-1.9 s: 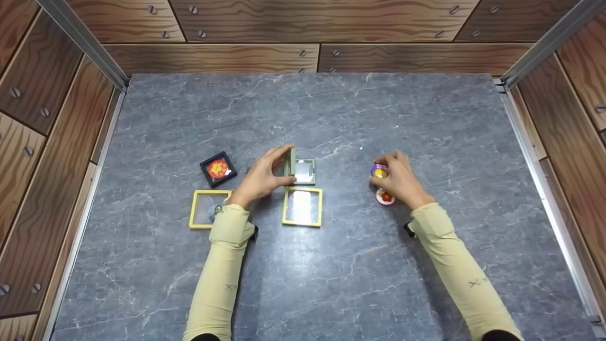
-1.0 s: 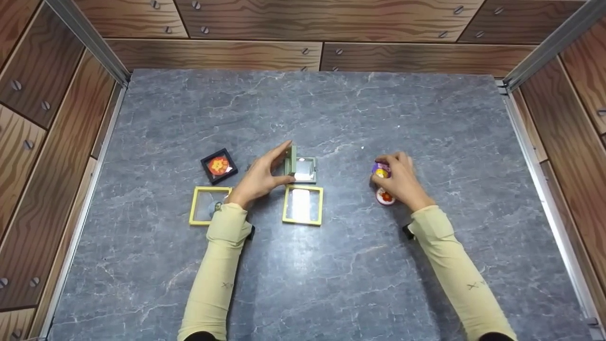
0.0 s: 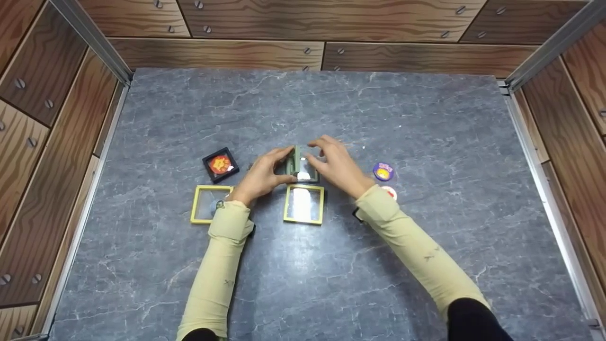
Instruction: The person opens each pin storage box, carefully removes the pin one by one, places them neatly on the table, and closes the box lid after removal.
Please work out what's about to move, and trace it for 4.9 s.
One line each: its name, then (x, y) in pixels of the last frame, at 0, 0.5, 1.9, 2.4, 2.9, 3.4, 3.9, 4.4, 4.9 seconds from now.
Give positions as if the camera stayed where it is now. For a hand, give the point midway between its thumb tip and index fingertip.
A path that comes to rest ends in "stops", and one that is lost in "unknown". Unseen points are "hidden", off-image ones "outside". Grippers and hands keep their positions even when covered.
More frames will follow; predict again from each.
small black pin box: (221, 165) (221, 165) (221, 165) (221, 165) (221, 165) (228, 162) (233, 160) (253, 166) (270, 171)
orange pin with yellow star: (221, 165) (221, 165) (221, 165) (221, 165) (221, 165) (227, 164) (231, 162) (251, 167) (268, 172)
left hand: (305, 167) (304, 168) (313, 172) (311, 172) (260, 177) (243, 162) (251, 161) (270, 166) (287, 172)

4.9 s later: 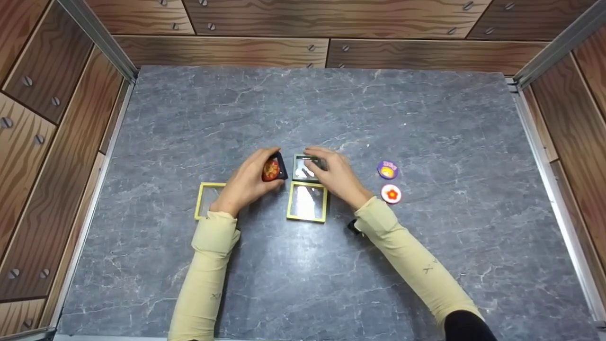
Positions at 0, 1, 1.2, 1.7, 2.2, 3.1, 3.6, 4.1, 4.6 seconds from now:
small black pin box: (274, 169) (298, 174) (301, 175) (315, 180) (320, 186) (324, 186) (318, 185) stops
orange pin with yellow star: (272, 170) (296, 174) (299, 176) (313, 182) stops
left hand: (291, 170) (314, 175) (317, 177) (331, 182) (335, 187) (338, 189) (330, 187) (328, 187) (323, 183)
right hand: (313, 162) (316, 172) (317, 173) (327, 173) (331, 179) (340, 183) (332, 193) (328, 192) (328, 190)

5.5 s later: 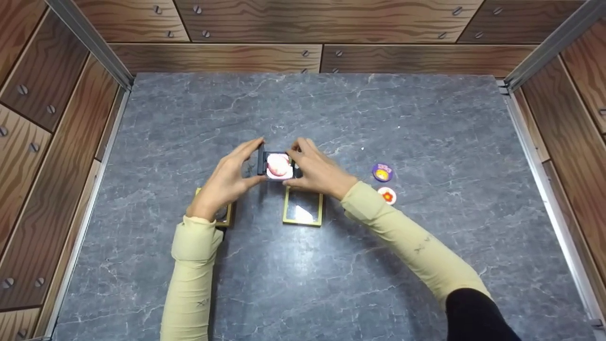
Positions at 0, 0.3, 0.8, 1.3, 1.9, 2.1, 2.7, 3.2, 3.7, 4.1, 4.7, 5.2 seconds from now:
small black pin box: (276, 165) (270, 162) (263, 165) (263, 168) (257, 168) (258, 167) (257, 168) (260, 169) stops
orange pin with yellow star: (278, 165) (272, 163) (266, 165) (266, 167) (262, 169) (261, 169) (262, 170) (270, 166) (319, 156) (340, 162) (353, 168) (353, 172)
right hand: (294, 172) (286, 169) (280, 172) (280, 175) (270, 173) (271, 176) (273, 180) (276, 172) (321, 163) (342, 168) (357, 175) (356, 178)

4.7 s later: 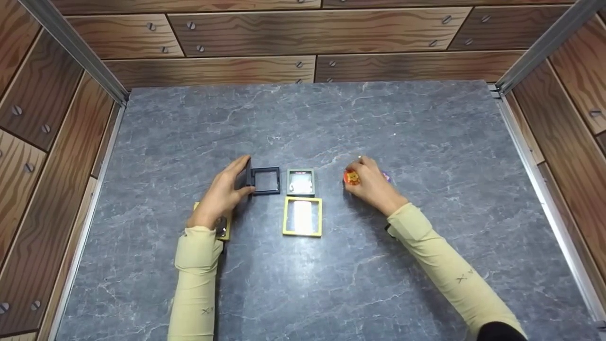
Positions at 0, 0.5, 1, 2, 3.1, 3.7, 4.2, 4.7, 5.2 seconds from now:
small black pin box: (262, 180) (263, 180) (263, 180) (263, 180) (245, 181) (254, 180) (263, 179) stops
left hand: (262, 176) (262, 177) (261, 178) (260, 180) (263, 182) (265, 180) (272, 182) stops
right hand: (355, 184) (354, 186) (353, 186) (322, 172) (253, 174) (261, 172) (277, 172) (283, 178) (283, 179)

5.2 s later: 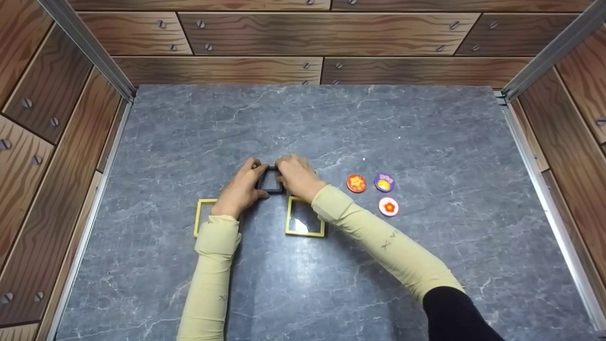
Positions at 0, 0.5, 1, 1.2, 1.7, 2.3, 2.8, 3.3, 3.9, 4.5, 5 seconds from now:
yellow pin box: (208, 214) (208, 214) (208, 214) (208, 214) (228, 215) (228, 215) (225, 218) (228, 219) (248, 216) (262, 221) (272, 223)
blue portrait pin: hidden hidden hidden hidden (222, 220) (222, 220) (222, 219) (229, 220) (249, 216) (258, 220) (269, 222)
left hand: (278, 184) (277, 184) (257, 192) (247, 203) (238, 222) (234, 219) (234, 220) (244, 220) (263, 216) (272, 220) (283, 223)
right hand: (287, 179) (287, 179) (287, 180) (287, 180) (287, 178) (286, 178) (286, 177) (277, 189) (276, 209) (282, 215) (288, 211)

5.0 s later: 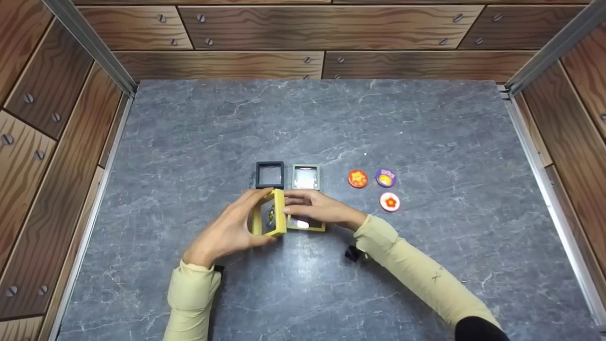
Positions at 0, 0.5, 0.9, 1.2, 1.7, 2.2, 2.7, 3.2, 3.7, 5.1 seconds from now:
yellow pin box: (270, 213) (283, 215) (288, 215) (290, 216) (295, 218) (295, 218) (294, 217) (284, 215) (282, 216) (261, 210)
blue portrait pin: (270, 217) (283, 218) (287, 219) (290, 221) (294, 223) (294, 222) (285, 220) (277, 219) (273, 218) (256, 212)
left hand: (284, 218) (295, 218) (300, 219) (303, 219) (309, 222) (309, 221) (303, 221) (294, 218) (292, 219) (255, 209)
right hand: (289, 206) (295, 206) (299, 205) (302, 204) (308, 207) (306, 208) (307, 208) (301, 214) (298, 222) (285, 217)

